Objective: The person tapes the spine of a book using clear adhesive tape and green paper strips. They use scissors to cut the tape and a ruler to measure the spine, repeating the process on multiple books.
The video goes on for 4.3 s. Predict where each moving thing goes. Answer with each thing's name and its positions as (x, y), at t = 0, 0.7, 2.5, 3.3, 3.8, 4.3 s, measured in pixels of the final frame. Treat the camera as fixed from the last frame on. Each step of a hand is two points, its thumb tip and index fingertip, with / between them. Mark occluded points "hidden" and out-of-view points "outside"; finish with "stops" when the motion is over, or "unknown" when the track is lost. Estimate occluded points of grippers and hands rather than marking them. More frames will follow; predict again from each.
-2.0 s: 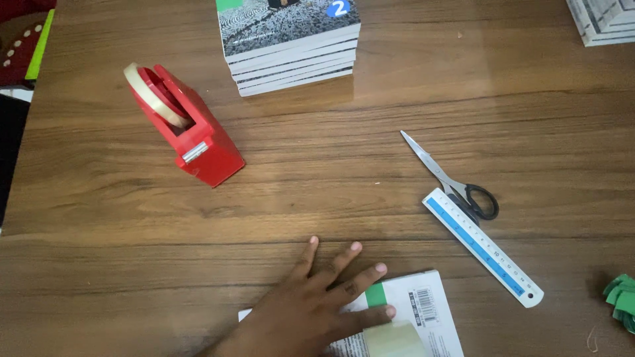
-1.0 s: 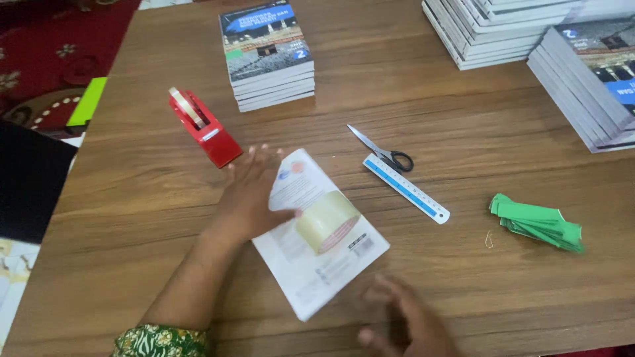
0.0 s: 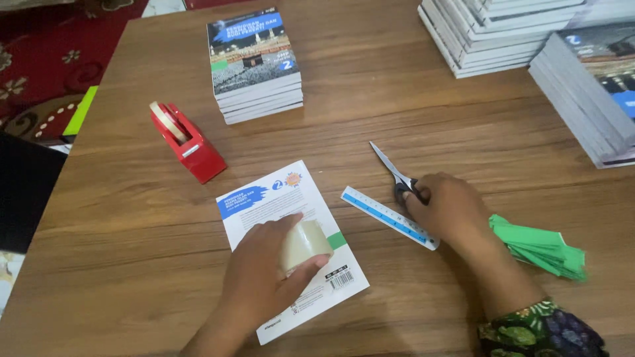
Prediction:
roll of clear packing tape: (303, 245) (280, 261) (260, 269) stops
black-handled scissors: (400, 178) (358, 210) (318, 330) (319, 317) stops
left hand: (323, 260)/(298, 218) (276, 295)/(260, 261) (243, 309)/(250, 265) stops
right hand: (410, 199)/(420, 192) (333, 250)/(346, 228) outside (322, 337)/outside stops

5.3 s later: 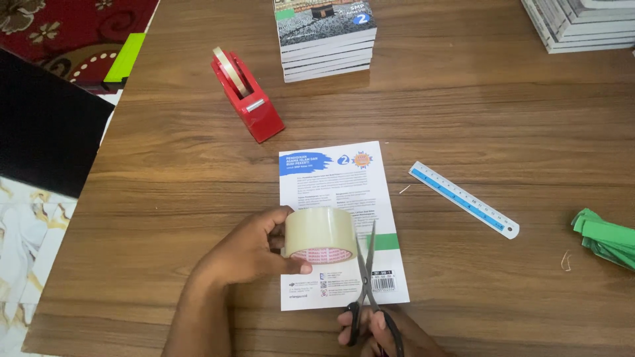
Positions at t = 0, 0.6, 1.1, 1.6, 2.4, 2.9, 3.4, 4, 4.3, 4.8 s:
textbook with Kaaba cover and green spine strip: (340, 223) (340, 223) (340, 223) (340, 223) (329, 220) (324, 219) (327, 221) (327, 221) (333, 219) (341, 207)
roll of clear packing tape: (319, 235) (304, 201) (409, 162) (447, 133) (466, 134) stops
black-handled scissors: (367, 287) (436, 192) (479, 125) (483, 148) (501, 153) stops
left hand: (302, 274)/(308, 231) (298, 228)/(298, 199) (408, 144)/(398, 145) (446, 120)/(426, 129) (328, 169)/(299, 142) (330, 169)/(301, 143) (331, 169)/(302, 144) (331, 170)/(300, 145) (332, 171)/(313, 146) (397, 270)/(401, 218)
right hand: (380, 313)/(344, 322) (444, 240)/(424, 212) (487, 158)/(500, 148) (497, 163)/(501, 148) (374, 268)/(391, 194) (361, 271)/(350, 224) (364, 270)/(368, 219) (367, 267)/(393, 202) (386, 244)/(387, 202) (403, 267)/(420, 232)

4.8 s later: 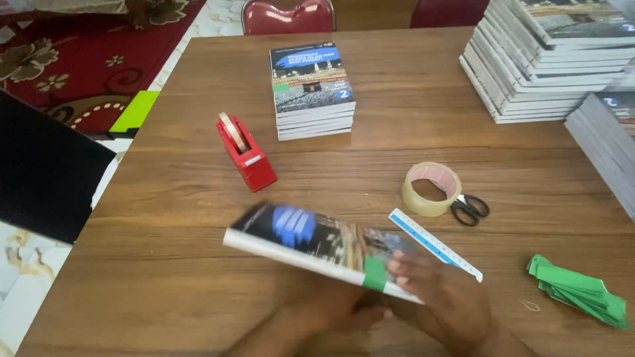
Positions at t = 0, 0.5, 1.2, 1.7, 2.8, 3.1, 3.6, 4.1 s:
textbook with Kaaba cover and green spine strip: (327, 253) (327, 226) (338, 234) (339, 234) (315, 213) (329, 216) (365, 271) (368, 226)
left hand: (380, 315)/(383, 264) (282, 233)/(264, 195) (335, 249)/(320, 213) (335, 249)/(319, 214) (304, 213)/(301, 208) (302, 208)/(310, 192) (316, 269)/(321, 268) (320, 270)/(326, 258)
right hand: (384, 311)/(396, 277) (404, 275)/(390, 256) (373, 287)/(371, 268) (372, 288)/(381, 275) (395, 250)/(398, 212) (443, 218)/(389, 255) (428, 278)/(401, 224) (420, 264)/(417, 214)

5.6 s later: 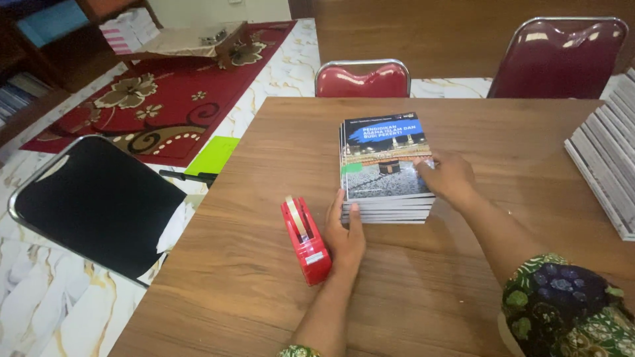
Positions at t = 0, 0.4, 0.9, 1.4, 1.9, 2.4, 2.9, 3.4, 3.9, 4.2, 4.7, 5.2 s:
textbook with Kaaba cover and green spine strip: (388, 157) (385, 157) (385, 156) (395, 168) stops
left hand: (355, 208)/(343, 192) (348, 203)/(342, 191) (355, 203)/(342, 190) (401, 222)/(375, 196) outside outside outside outside outside outside outside outside
right hand: (419, 165)/(425, 167) (415, 171)/(424, 168) (418, 170)/(427, 166) outside outside outside outside outside outside outside outside outside

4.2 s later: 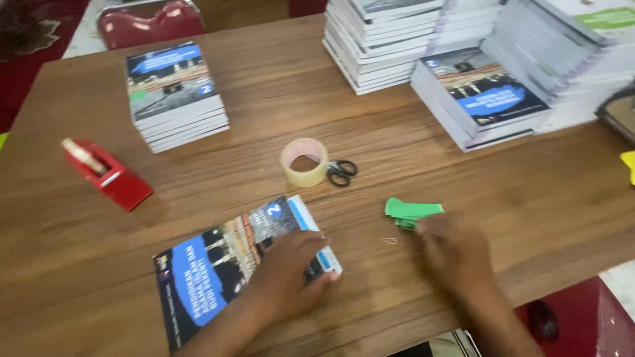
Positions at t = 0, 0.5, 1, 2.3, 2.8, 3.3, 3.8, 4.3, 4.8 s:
black-handled scissors: (334, 170) (334, 170) (334, 170) (339, 167) (354, 156) (313, 193) (286, 239) (277, 243) (274, 243)
green paper strip: (414, 209) (424, 213) (427, 212) (255, 225) (237, 241) (235, 223) (220, 245) (219, 253) (220, 254)
left hand: (331, 275)/(326, 244) (415, 217)/(421, 202) (419, 218)/(423, 206) (250, 233)/(254, 229) (246, 245)/(247, 232) (238, 230)/(241, 222) (231, 243)/(236, 234) (238, 250)/(239, 242) (237, 252)/(239, 242)
right hand: (424, 234)/(424, 225) (434, 213)/(439, 198) (446, 210)/(448, 202) (342, 173)/(349, 170) (366, 171)/(374, 168) (306, 220)/(321, 198) (301, 268)/(302, 225) (297, 276)/(301, 234) (294, 279)/(301, 238)

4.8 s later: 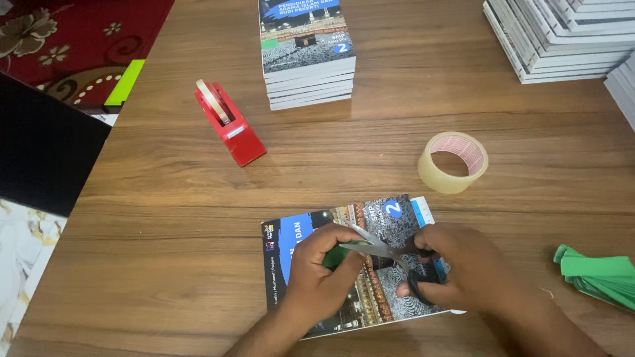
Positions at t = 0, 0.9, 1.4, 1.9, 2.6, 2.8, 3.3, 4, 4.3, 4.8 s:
textbook with Kaaba cover: (349, 265) (349, 265) (349, 265) (349, 265) (349, 262) (345, 251) (324, 222) (327, 209) stops
black-handled scissors: (390, 251) (394, 253) (398, 252) (457, 190) (508, 166) stops
blue and white ruler: (433, 246) (433, 246) (433, 246) (433, 246) (433, 246) (433, 246) (439, 249) (473, 234) (455, 219) (412, 237)
green paper strip: (337, 254) (339, 255) (340, 253) (357, 246) (372, 256) (365, 243) (364, 227) (364, 235) (362, 238) (360, 249)
left hand: (355, 257)/(361, 247) (360, 256)/(363, 249) (361, 253)/(356, 261) (364, 250)/(371, 242) (376, 266)/(376, 258) (370, 248)/(376, 240) (356, 231)/(359, 203) (366, 254)/(363, 216) (365, 261)/(361, 229) (361, 274)/(358, 234)
right hand: (404, 298)/(420, 252) (405, 299)/(428, 263) (426, 276)/(430, 259) (440, 223)/(473, 176) (520, 190)/(531, 180) (510, 189)/(522, 180) (428, 257)/(436, 218) (470, 241)/(480, 232) (473, 218)/(462, 209) (427, 253)/(407, 227)

